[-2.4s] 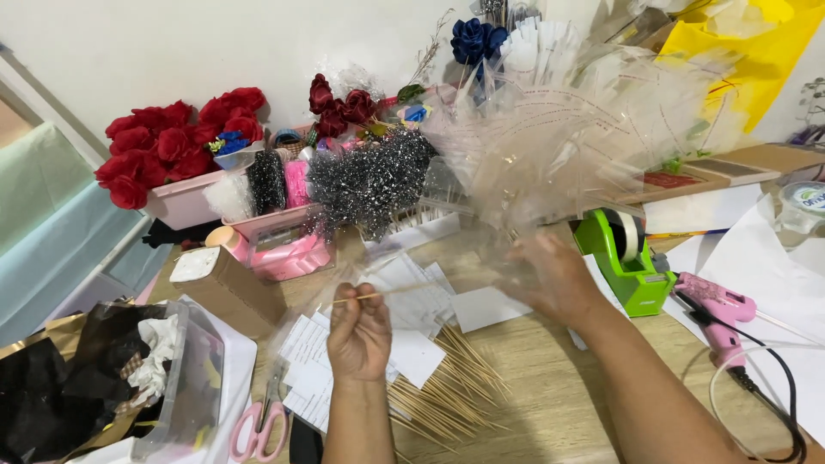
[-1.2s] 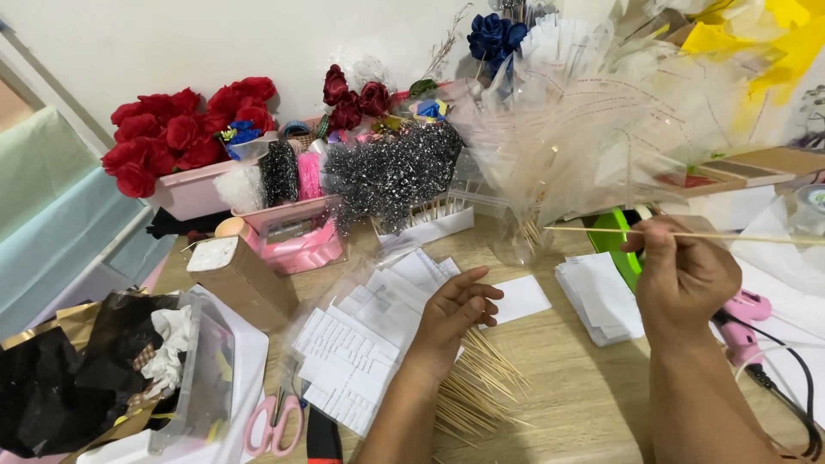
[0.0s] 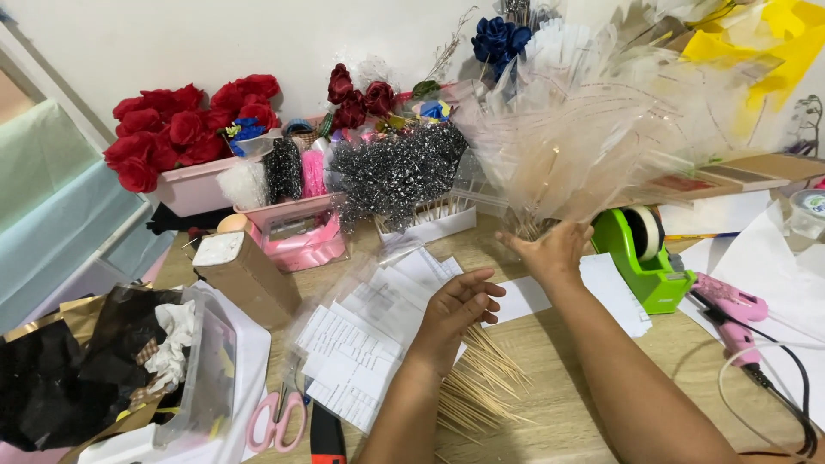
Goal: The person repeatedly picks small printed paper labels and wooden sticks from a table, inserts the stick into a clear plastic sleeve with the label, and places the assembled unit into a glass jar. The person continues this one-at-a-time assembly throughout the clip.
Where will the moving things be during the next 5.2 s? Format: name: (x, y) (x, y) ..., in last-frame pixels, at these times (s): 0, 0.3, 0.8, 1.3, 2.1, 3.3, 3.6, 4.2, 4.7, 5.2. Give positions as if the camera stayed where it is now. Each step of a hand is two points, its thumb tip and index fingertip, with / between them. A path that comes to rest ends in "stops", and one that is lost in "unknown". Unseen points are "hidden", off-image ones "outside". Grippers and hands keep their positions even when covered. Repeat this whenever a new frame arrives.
blank white paper label: (518, 299) (518, 299) (518, 299) (518, 299) (519, 312) (534, 311) stops
left hand: (487, 296)/(492, 272) (490, 297)/(494, 273) (486, 294)/(491, 272) (471, 287)/(477, 266) (420, 318)/(440, 302) (408, 284)/(416, 266) (399, 278)/(421, 260) (410, 279)/(409, 267) (414, 282)/(416, 269) (418, 280)/(420, 268)
right hand: (498, 236)/(569, 212) (504, 221)/(571, 206) (512, 233)/(558, 198) (520, 225)/(567, 181) (526, 317)/(516, 301) (515, 242)/(525, 212) (517, 241)/(531, 209) (547, 228)/(547, 220) (507, 258)/(505, 250) (502, 264)/(499, 263)

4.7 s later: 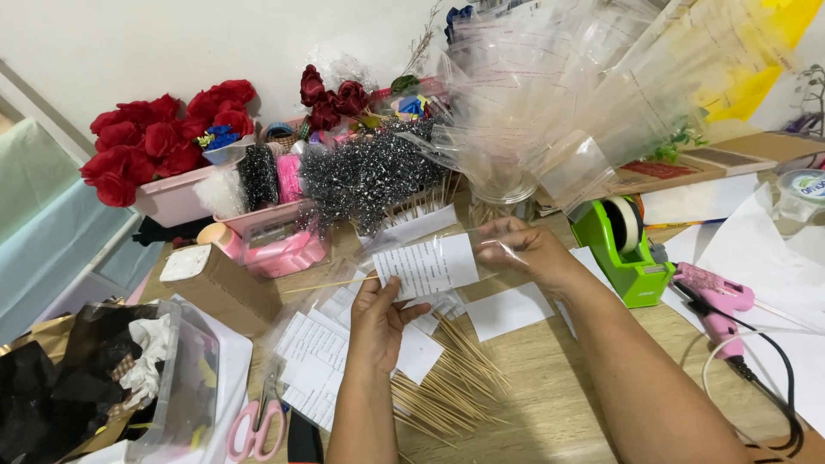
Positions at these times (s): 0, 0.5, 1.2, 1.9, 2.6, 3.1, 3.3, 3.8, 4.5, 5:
clear sleeve on wooden stick: (402, 272) (405, 274) (339, 280) (470, 273) (699, 195) (605, 128) hidden hidden hidden hidden
clear sleeve on wooden stick: hidden hidden hidden hidden hidden hidden (417, 286) (396, 279) (391, 266) (399, 273)
printed white paper label: (425, 267) (430, 270) (489, 250) (503, 321) stops
white paper label with printed grid: hidden hidden hidden hidden hidden hidden (420, 280) (429, 268) (410, 258) (414, 267)
left hand: (391, 284)/(394, 271) (394, 283)/(398, 271) (292, 298)/(305, 284) (421, 301)/(439, 280) (465, 354)/(480, 359) (477, 350)/(487, 355) (479, 337)/(486, 339) (319, 311)/(310, 312) (303, 298)/(292, 297) (307, 295)/(296, 291)
right hand: (479, 258)/(477, 250) (474, 264)/(472, 263) (534, 237)/(535, 240) (455, 286)/(448, 279) (600, 189)/(606, 185) (522, 190)/(521, 185) (524, 212)/(536, 195) (492, 242)/(495, 225) (498, 246)/(499, 241) (504, 239)/(502, 225)

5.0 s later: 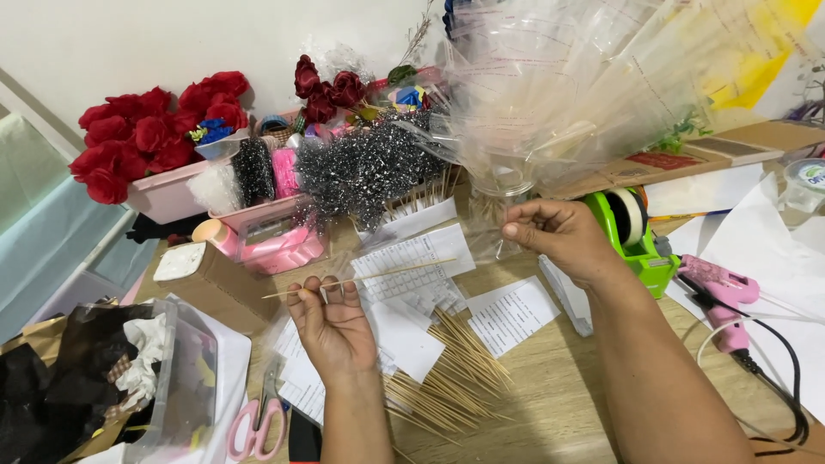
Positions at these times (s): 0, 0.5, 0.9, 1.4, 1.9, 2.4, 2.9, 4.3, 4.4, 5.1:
clear sleeve on wooden stick: (400, 269) (407, 272) (408, 271) (361, 259) (349, 261) (519, 322) (702, 216) (592, 153) hidden hidden
clear sleeve on wooden stick: hidden hidden hidden hidden hidden hidden hidden (441, 275) (443, 276) (401, 269)
white paper label with printed grid: (415, 263) (431, 267) (434, 267) (508, 212) (511, 283) (508, 283) stops
left hand: (306, 292)/(295, 289) (315, 290)/(303, 288) (317, 290)/(309, 286) (272, 302)/(259, 301) (262, 310)/(256, 306) (390, 289)/(389, 286) (477, 324)/(486, 315) (462, 315)/(475, 311) (435, 309)/(439, 307) (321, 291)/(314, 289)
right hand: (507, 233)/(504, 219) (491, 248)/(485, 230) (484, 247)/(481, 240) (560, 198)/(572, 196) (535, 263)/(551, 263) (452, 303)/(449, 302) (610, 216)/(614, 208) (523, 196)/(530, 183) (524, 201)/(536, 203) (499, 232)/(511, 228)

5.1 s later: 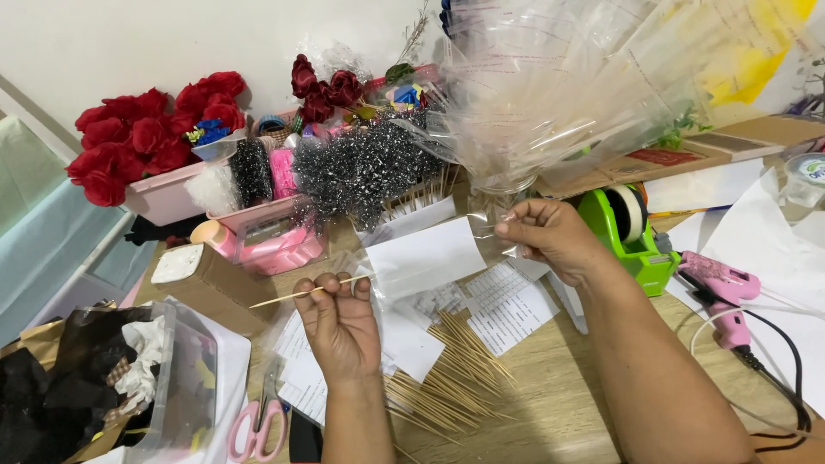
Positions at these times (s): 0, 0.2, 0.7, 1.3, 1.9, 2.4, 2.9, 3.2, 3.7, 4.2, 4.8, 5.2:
clear sleeve on wooden stick: (400, 267) (398, 261) (401, 266) (388, 271) (348, 236) (497, 265) (723, 193) (666, 153) hidden hidden hidden hidden
clear sleeve on wooden stick: hidden hidden hidden hidden hidden hidden hidden hidden (439, 274) (387, 264) stops
white paper label: (425, 259) (422, 253) (428, 260) (459, 247) (508, 300) (500, 304) stops
white paper label: hidden hidden hidden hidden hidden hidden hidden hidden (438, 266) (407, 256) stops
left hand: (319, 290)/(312, 288) (318, 291)/(311, 288) (319, 290)/(311, 286) (304, 294)/(295, 293) (268, 308)/(259, 304) (410, 285)/(410, 276) (452, 341)/(481, 337) (464, 342)/(478, 341) (468, 317)/(479, 312) (303, 294)/(294, 291) stops
right hand: (497, 229)/(510, 225) (512, 213)/(497, 224) (487, 245)/(484, 231) (505, 229)/(510, 226) (524, 258)/(515, 233) (447, 283)/(439, 267) (618, 184)/(609, 186) (551, 182)/(568, 213) (517, 202)/(524, 203) (493, 223)/(487, 222) (510, 231)/(504, 226) (509, 222)/(511, 231)

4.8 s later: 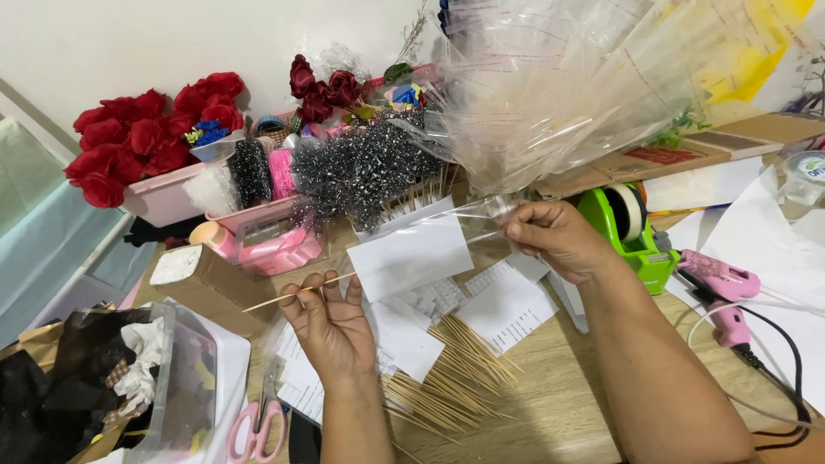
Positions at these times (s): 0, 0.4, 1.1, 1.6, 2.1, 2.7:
clear sleeve on wooden stick: (391, 262) (391, 262) (400, 273) (401, 270) (337, 249) (519, 271)
white paper label: (410, 256) (408, 258) (422, 270) (426, 265) (497, 229) (505, 328)
left hand: (304, 293)/(295, 290) (304, 293)/(295, 287) (315, 291)/(307, 284) (315, 290)/(307, 285) (249, 314)/(244, 310) (408, 288)/(409, 285)
right hand: (511, 231)/(504, 226) (509, 221)/(511, 231) (490, 261)/(480, 246) (482, 254)/(480, 248) (537, 203)/(539, 203) (464, 284)/(451, 262)

